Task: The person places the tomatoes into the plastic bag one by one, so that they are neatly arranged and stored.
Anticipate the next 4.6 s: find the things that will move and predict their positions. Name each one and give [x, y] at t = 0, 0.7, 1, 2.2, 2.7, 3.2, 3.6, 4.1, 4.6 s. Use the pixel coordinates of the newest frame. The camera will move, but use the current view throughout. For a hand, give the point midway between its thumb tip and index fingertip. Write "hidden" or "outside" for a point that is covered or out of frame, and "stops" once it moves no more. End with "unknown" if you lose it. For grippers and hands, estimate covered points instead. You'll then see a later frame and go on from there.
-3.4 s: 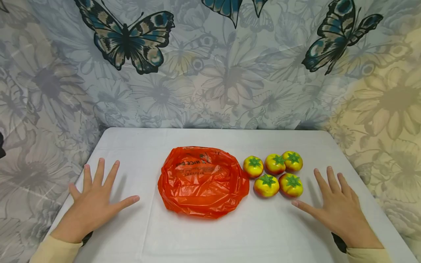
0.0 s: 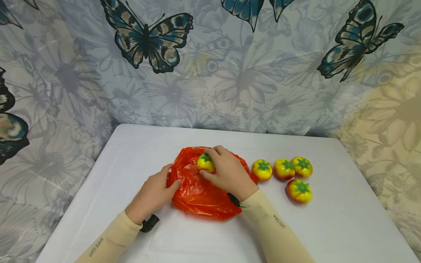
yellow-red tomato: [207, 164] [194, 165] stops
yellow-red tomato: [299, 191] [299, 191] [299, 191] hidden [300, 192] [298, 191] [299, 191] [295, 184] [266, 167]
right hand: [208, 163] [197, 164] [196, 164] [272, 176] [305, 190] [303, 191] [305, 191] [298, 183] [270, 167]

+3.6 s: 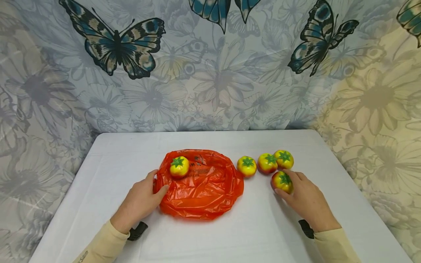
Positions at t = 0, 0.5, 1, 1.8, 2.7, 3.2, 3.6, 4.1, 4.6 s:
yellow-red tomato: [282, 183] [277, 176] [248, 162] [208, 161] [198, 164] [199, 165] stops
right hand: [287, 182] [280, 175] [252, 162] [210, 161] [201, 163] [202, 163] [202, 165] [210, 159] [273, 145]

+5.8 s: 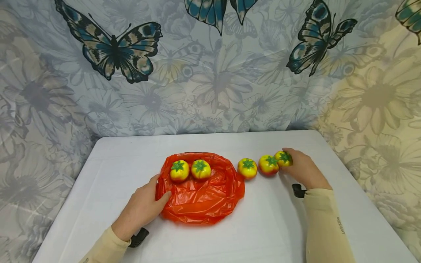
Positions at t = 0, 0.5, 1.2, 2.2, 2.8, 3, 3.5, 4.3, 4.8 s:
yellow-red tomato: [284, 159] [285, 158] [277, 152] [227, 169] [188, 186] [184, 188] [180, 193] [180, 197] [182, 196]
right hand: [289, 159] [289, 157] [281, 151] [230, 169] [192, 187] [188, 190] [184, 194] [183, 198] [192, 191]

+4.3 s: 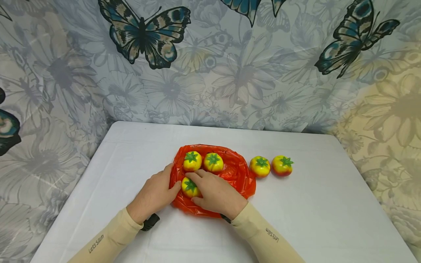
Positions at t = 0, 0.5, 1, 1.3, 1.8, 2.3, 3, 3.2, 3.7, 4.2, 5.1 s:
yellow-red tomato: [282, 166] [282, 166] [282, 166] [282, 166] [283, 166] [281, 164] [284, 159] [284, 158] [263, 161] [237, 171] [217, 186]
right hand: [194, 188] [204, 182] [260, 161] [281, 156] [284, 160] [282, 162] [286, 158] [285, 156] [263, 160] [236, 173] [216, 190]

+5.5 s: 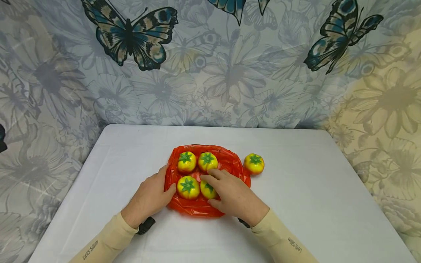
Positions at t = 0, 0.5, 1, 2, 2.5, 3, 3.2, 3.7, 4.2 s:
yellow-red tomato: [254, 164] [254, 164] [254, 164] [256, 164] [256, 163] [255, 163] [255, 164] [257, 160] [241, 162]
right hand: [210, 192] [210, 194] [209, 195] [255, 158] [258, 159] [257, 161] [257, 161] [258, 158] [240, 160]

